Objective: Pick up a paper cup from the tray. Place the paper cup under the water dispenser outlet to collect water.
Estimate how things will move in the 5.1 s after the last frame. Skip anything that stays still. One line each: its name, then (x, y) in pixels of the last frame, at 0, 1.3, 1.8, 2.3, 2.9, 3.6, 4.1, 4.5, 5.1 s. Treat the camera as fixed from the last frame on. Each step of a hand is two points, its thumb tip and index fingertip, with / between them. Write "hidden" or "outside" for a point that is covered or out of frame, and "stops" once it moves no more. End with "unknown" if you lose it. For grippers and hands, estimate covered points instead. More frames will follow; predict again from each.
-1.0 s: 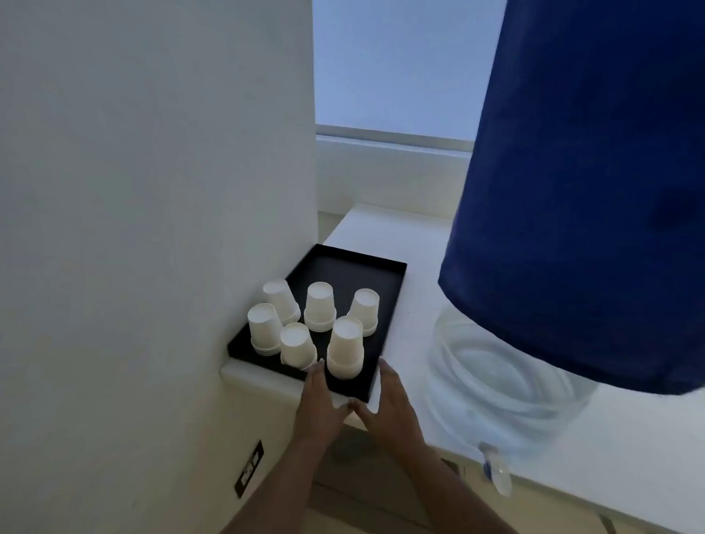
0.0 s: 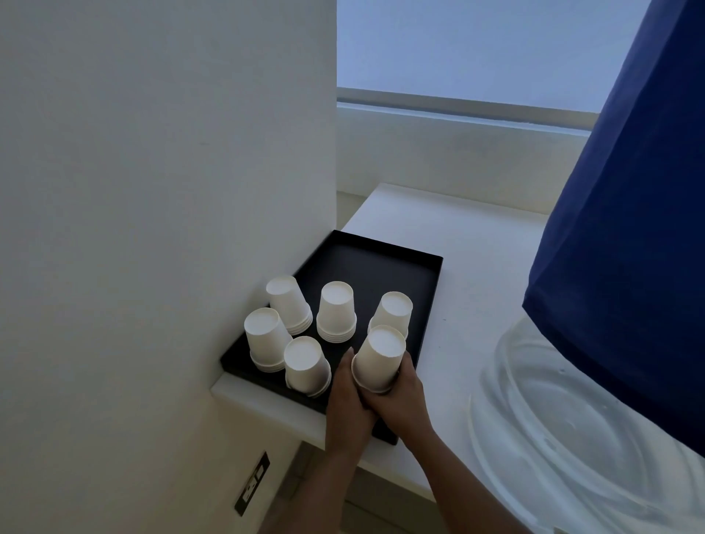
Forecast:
white paper cup: (380, 356) (430, 372) outside outside outside outside stops
left hand: (382, 396)/(353, 348) (374, 397)/(355, 358) outside outside outside outside outside stops
right hand: (352, 385)/(382, 343) (387, 400)/(433, 352) outside outside outside outside outside outside outside

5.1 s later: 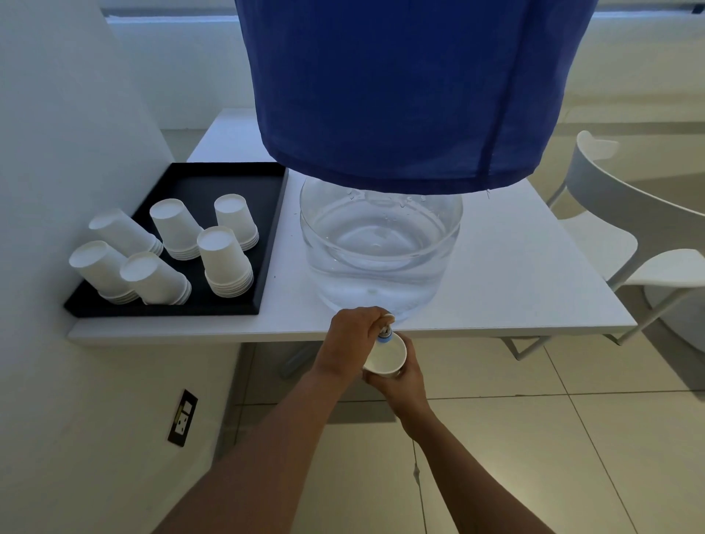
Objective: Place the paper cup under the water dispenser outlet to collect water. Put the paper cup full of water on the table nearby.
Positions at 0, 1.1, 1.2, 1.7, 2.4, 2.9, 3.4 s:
white paper cup: (386, 356) (387, 358) (386, 359) (405, 390) (513, 361) (533, 279) (514, 262)
white dispenser tap lever: (388, 319) (389, 338) (390, 341) (386, 334) stops
left hand: (385, 313)/(388, 310) (378, 360)/(388, 332) (375, 364)/(386, 334) (395, 403)/(381, 339) (514, 395)/(498, 344) (535, 305)/(516, 271) (517, 282)/(501, 255)
right hand: (357, 373)/(382, 335) (357, 372)/(381, 334) (356, 373)/(381, 335) (379, 408)/(407, 366) (482, 377)/(518, 338) (517, 292)/(540, 261) (502, 274)/(520, 247)

